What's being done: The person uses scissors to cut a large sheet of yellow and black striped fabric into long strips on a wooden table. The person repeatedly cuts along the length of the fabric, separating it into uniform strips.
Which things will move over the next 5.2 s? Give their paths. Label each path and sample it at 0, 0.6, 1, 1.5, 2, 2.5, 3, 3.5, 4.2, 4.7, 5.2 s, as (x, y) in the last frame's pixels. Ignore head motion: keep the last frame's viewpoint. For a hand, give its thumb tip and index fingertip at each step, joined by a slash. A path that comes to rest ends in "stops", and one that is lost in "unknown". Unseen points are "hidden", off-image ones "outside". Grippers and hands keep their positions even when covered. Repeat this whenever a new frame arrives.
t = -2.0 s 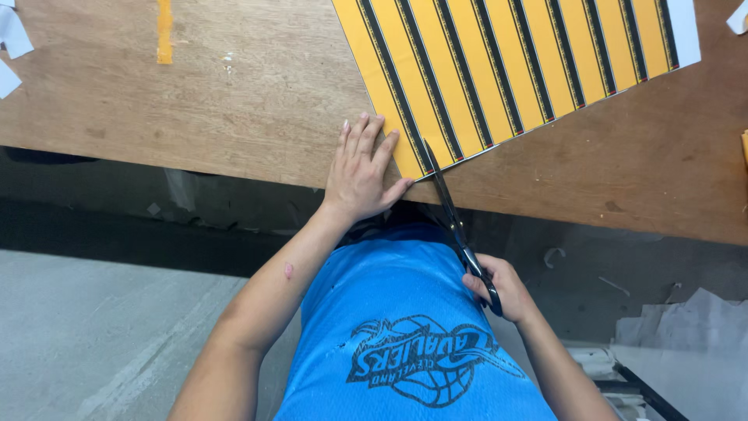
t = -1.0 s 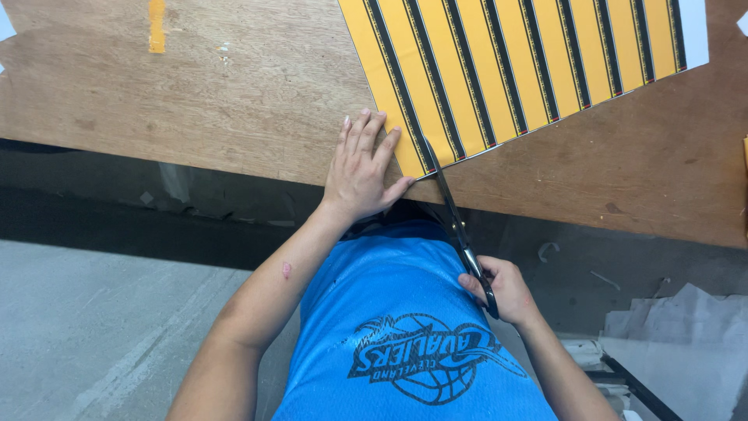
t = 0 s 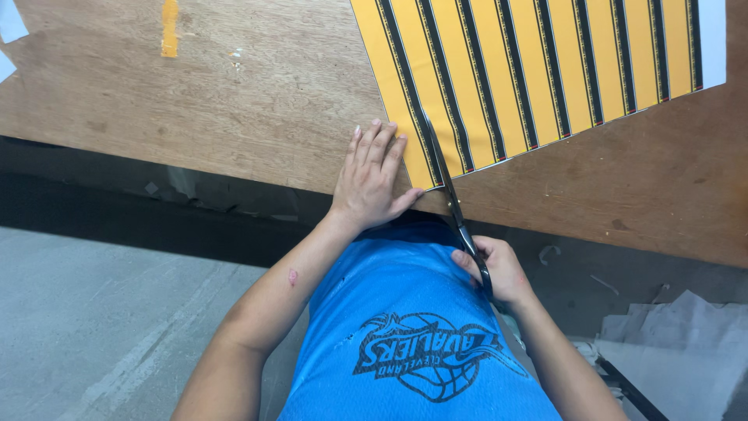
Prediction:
large black-handled scissors: (456, 210) (446, 175) (445, 171) (440, 142) (436, 132) (426, 93) (421, 98) (414, 83) (414, 66) (400, 25) outside
left hand: (420, 191)/(400, 136) (421, 193)/(402, 136) (423, 191)/(403, 133) (424, 190)/(403, 134) (424, 189)/(403, 131) (423, 189)/(403, 130) (398, 126)/(380, 79) (386, 77)/(359, 5) (387, 69)/outside (386, 64)/outside (386, 63)/outside
right hand: (452, 255)/(467, 267) (448, 222)/(461, 239) (443, 220)/(459, 237) (443, 189)/(454, 208) (434, 184)/(447, 198) (430, 137)/(442, 162) (421, 141)/(432, 161) (415, 129)/(425, 150) (413, 109)/(428, 134) (397, 75)/(413, 98) (391, 29)/(407, 61)

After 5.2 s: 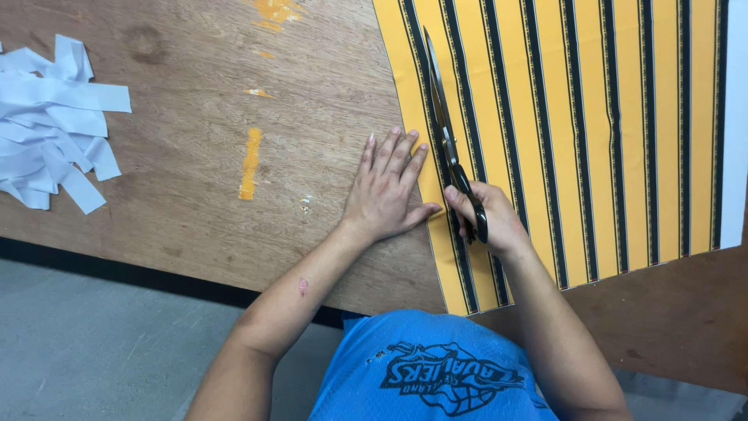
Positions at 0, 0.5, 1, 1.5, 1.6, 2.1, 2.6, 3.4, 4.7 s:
large black-handled scissors: (450, 146) (443, 133) (431, 103) (432, 91) (432, 95) (421, 56) (416, 48) outside outside
left hand: (437, 208)/(420, 142) (429, 195)/(418, 135) (395, 60)/outside (396, 56)/outside (398, 56)/outside (394, 58)/outside stops
right hand: (447, 188)/(457, 210) (432, 179)/(444, 197) (428, 150)/(438, 175) (423, 138)/(433, 162) (420, 146)/(434, 167) (415, 102)/(430, 134) (404, 98)/(422, 125) (404, 39)/(421, 78) outside/(416, 35)

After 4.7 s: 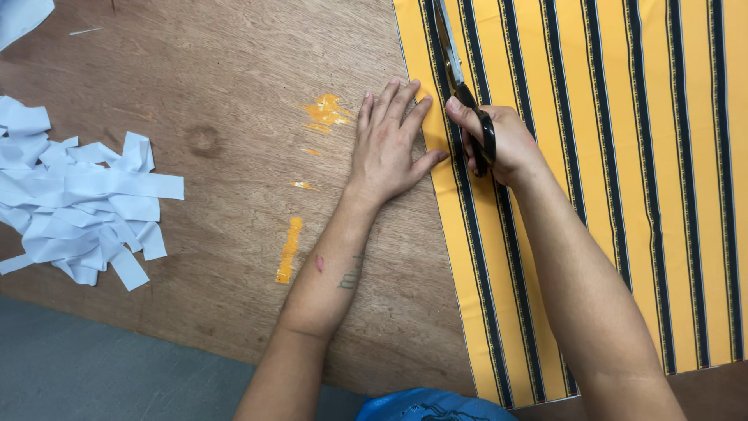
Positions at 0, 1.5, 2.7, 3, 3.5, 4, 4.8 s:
large black-handled scissors: (455, 68) (443, 26) (677, 367) (647, 366) (635, 370) (625, 358) (656, 384)
yellow and black striped fabric sheet: (596, 187) (596, 187) (596, 187) (596, 187) (596, 187) (596, 187) (581, 184)
yellow and black fabric strip: hidden hidden (424, 269) (404, 255) outside outside outside
left hand: (441, 156)/(425, 98) (445, 151)/(426, 91) (425, 355)/(424, 328) (403, 307)/(402, 294) outside (504, 237)/(510, 188) (479, 44)/(473, 11)
right hand: (451, 102)/(468, 141) (432, 50)/(454, 89) (618, 384)/(601, 379) (602, 385)/(586, 379) (586, 399)/(569, 386) (574, 380)/(562, 371) (677, 384)/(639, 377)

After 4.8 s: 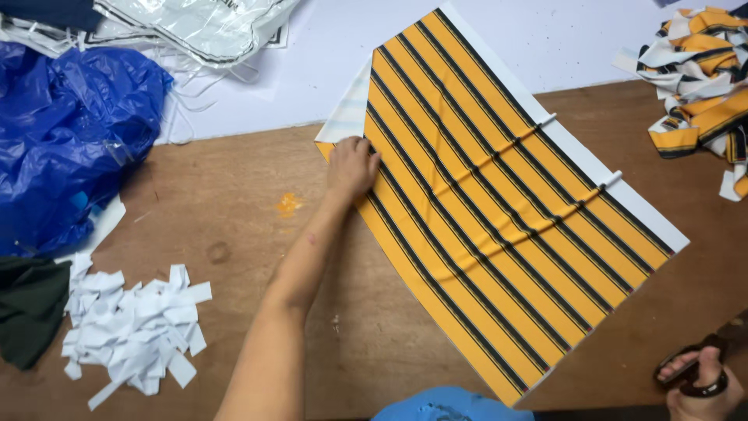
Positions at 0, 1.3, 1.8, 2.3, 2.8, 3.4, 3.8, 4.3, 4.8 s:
large black-handled scissors: (707, 354) (698, 372) (699, 318) (672, 335) (632, 397) (561, 394) (551, 386) (550, 383) (558, 386)
yellow and black striped fabric sheet: (491, 205) (479, 202) (471, 192) (508, 212) (499, 228) (530, 216) stops
left hand: (377, 159)/(366, 145) (351, 121)/(337, 97) (505, 356)/(504, 318) (530, 383)/(526, 344) (568, 361)/(545, 314) (488, 353)/(460, 314) stops
right hand: (722, 342)/(690, 356) (703, 355)/(682, 377) (665, 335)/(666, 351) (647, 387)/(658, 385) outside outside outside outside outside

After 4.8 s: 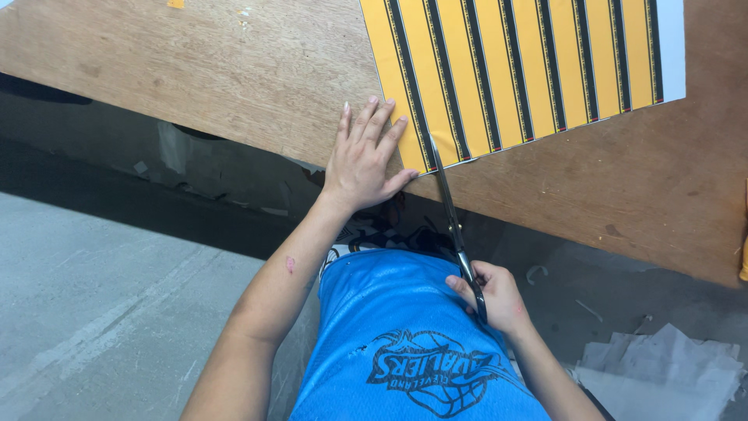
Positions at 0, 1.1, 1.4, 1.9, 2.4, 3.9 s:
large black-handled scissors: (456, 228) (456, 188) (449, 154) (447, 145) (441, 107) (423, 51)
right hand: (448, 281)/(464, 292) (451, 238)/(464, 250) (450, 201)/(460, 219) (439, 195)/(449, 208) (444, 154)/(455, 175) (416, 101)/(431, 122)

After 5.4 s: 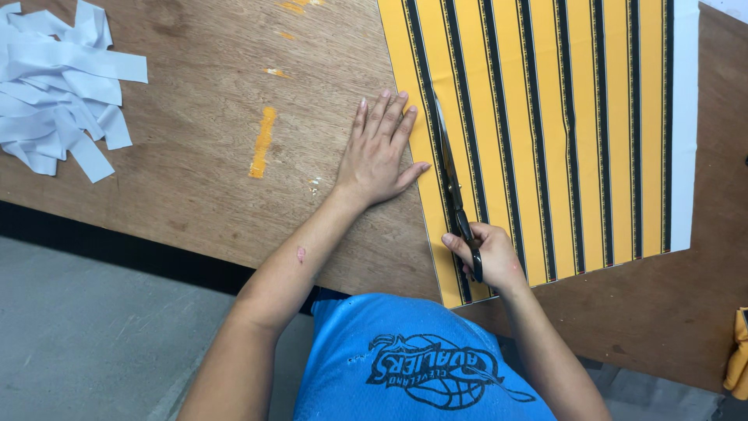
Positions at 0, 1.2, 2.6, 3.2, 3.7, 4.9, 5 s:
large black-handled scissors: (455, 189) (443, 118) (431, 45) (429, 23) (428, 19) outside outside
left hand: (427, 163)/(409, 105) (426, 159)/(406, 100) (423, 151)/(405, 92) outside outside outside outside
right hand: (446, 237)/(459, 252) (441, 164)/(450, 187) (422, 93)/(436, 119) (425, 68)/(437, 100) (415, 70)/(430, 92) (412, 23)/(427, 56) (415, 13)/(429, 49)

